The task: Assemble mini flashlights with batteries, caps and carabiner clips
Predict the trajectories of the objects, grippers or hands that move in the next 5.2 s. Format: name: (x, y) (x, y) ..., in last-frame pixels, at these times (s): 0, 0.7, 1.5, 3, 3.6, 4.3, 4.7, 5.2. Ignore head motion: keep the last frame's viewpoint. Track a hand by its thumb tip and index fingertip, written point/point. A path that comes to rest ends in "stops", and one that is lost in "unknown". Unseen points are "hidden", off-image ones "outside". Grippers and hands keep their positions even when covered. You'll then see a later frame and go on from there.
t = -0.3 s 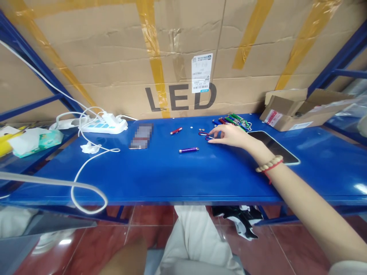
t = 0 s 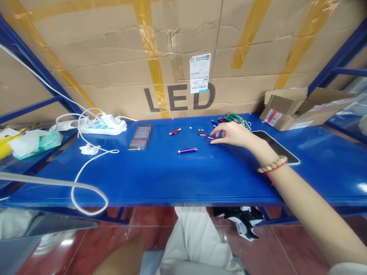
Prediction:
purple mini flashlight: (188, 151) (188, 151) (186, 139) (185, 141) (184, 139) (187, 142) (189, 145) (190, 146)
purple carabiner clip: (209, 139) (209, 138) (208, 137) (200, 136) (199, 136) (199, 146) (199, 151) (200, 151)
right hand: (210, 142)/(211, 136) (207, 140)/(205, 141) (209, 136)/(210, 138) (199, 142)/(196, 135) (199, 141)/(194, 135) (197, 149)/(195, 150) (198, 153)/(197, 153) (197, 152)/(196, 154)

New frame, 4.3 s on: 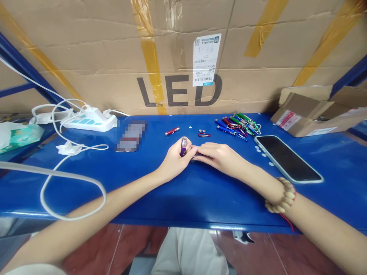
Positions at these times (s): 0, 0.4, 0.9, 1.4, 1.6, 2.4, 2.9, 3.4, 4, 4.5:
purple mini flashlight: (183, 147) (187, 150) (187, 151) (188, 154) (189, 155) (187, 152) (189, 155) (255, 119) hidden hidden
purple carabiner clip: (198, 153) (198, 159) (199, 159) (201, 142) (196, 146) (196, 145) (201, 151) (251, 115) hidden hidden
right hand: (195, 158)/(193, 157) (197, 161)/(196, 160) (195, 160)/(194, 162) (202, 145)/(201, 150) (199, 148)/(196, 148) (198, 150)/(194, 146) (191, 155)/(189, 152) (248, 118)/(243, 116) (224, 131)/(221, 131) (219, 139)/(217, 140)

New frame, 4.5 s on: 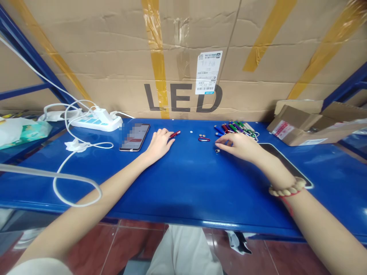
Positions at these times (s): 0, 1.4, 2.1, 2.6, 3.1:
red mini flashlight: (173, 135) (186, 156) (186, 154) (187, 157) (186, 153)
silver button battery: (204, 136) (213, 140) (191, 148) hidden hidden
left hand: (175, 138)/(176, 133) (198, 150)/(188, 160) (193, 153)/(196, 159) (187, 159)/(190, 164) (195, 147)/(185, 160)
right hand: (217, 144)/(216, 145) (215, 142)/(212, 143) (196, 152)/(190, 150) (193, 157)/(186, 146) (201, 142)/(200, 131)

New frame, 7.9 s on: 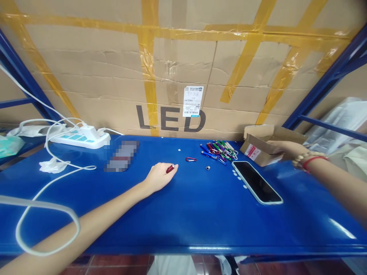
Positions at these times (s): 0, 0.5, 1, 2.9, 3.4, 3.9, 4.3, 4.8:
red mini flashlight: (170, 169) (170, 169) (169, 169) (168, 166) (169, 166) (169, 167) (169, 175) (170, 177)
small cardboard box: hidden hidden (269, 148) (281, 154) stops
left hand: (178, 165)/(169, 177) (178, 165)/(169, 175) (177, 165)/(168, 175) (178, 162)/(168, 174) (178, 162)/(169, 174) (178, 163)/(169, 175) (176, 172)/(165, 180) (176, 177)/(169, 184)

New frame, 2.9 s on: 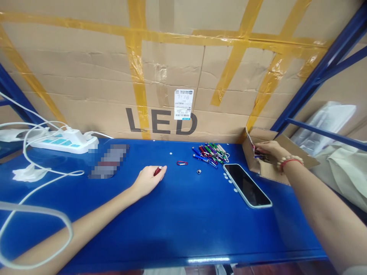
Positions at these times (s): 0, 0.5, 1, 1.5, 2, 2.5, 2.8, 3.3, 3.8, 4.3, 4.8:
red mini flashlight: (157, 171) (157, 171) (157, 172) (157, 181) (158, 183) (161, 178) stops
small cardboard box: (272, 157) (272, 157) (272, 157) (272, 157) (272, 157) (272, 157) (272, 157) (268, 155) (275, 153) (266, 156) (260, 156)
left hand: (167, 166)/(157, 179) (167, 167)/(158, 180) (167, 167)/(158, 181) (164, 177)/(152, 187) (165, 182)/(157, 191) (166, 178)/(160, 189) (168, 174)/(159, 186) stops

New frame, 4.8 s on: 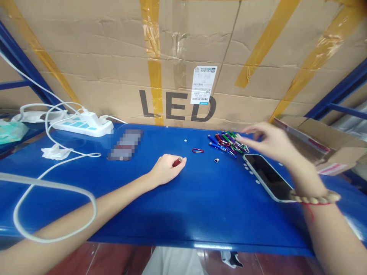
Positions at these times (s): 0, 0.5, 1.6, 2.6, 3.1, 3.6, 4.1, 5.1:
red mini flashlight: (177, 162) (181, 168) (180, 166) (180, 174) (188, 189) (174, 160) (183, 170) (181, 170)
silver flashlight end cap: (216, 160) (218, 155) (205, 162) (184, 169) (197, 203) hidden hidden hidden
left hand: (186, 158)/(176, 170) (190, 166)/(177, 175) (189, 163)/(176, 175) (186, 177)/(175, 184) (190, 186)/(180, 197) (183, 155)/(169, 166) (188, 168)/(177, 178) (190, 167)/(176, 177)
right hand: (241, 140)/(243, 135) (218, 156)/(219, 157) (207, 163)/(205, 164) (184, 173)/(187, 174) (198, 181)/(198, 186) (190, 161)/(201, 170) (189, 163)/(199, 170) (283, 103)/(280, 102)

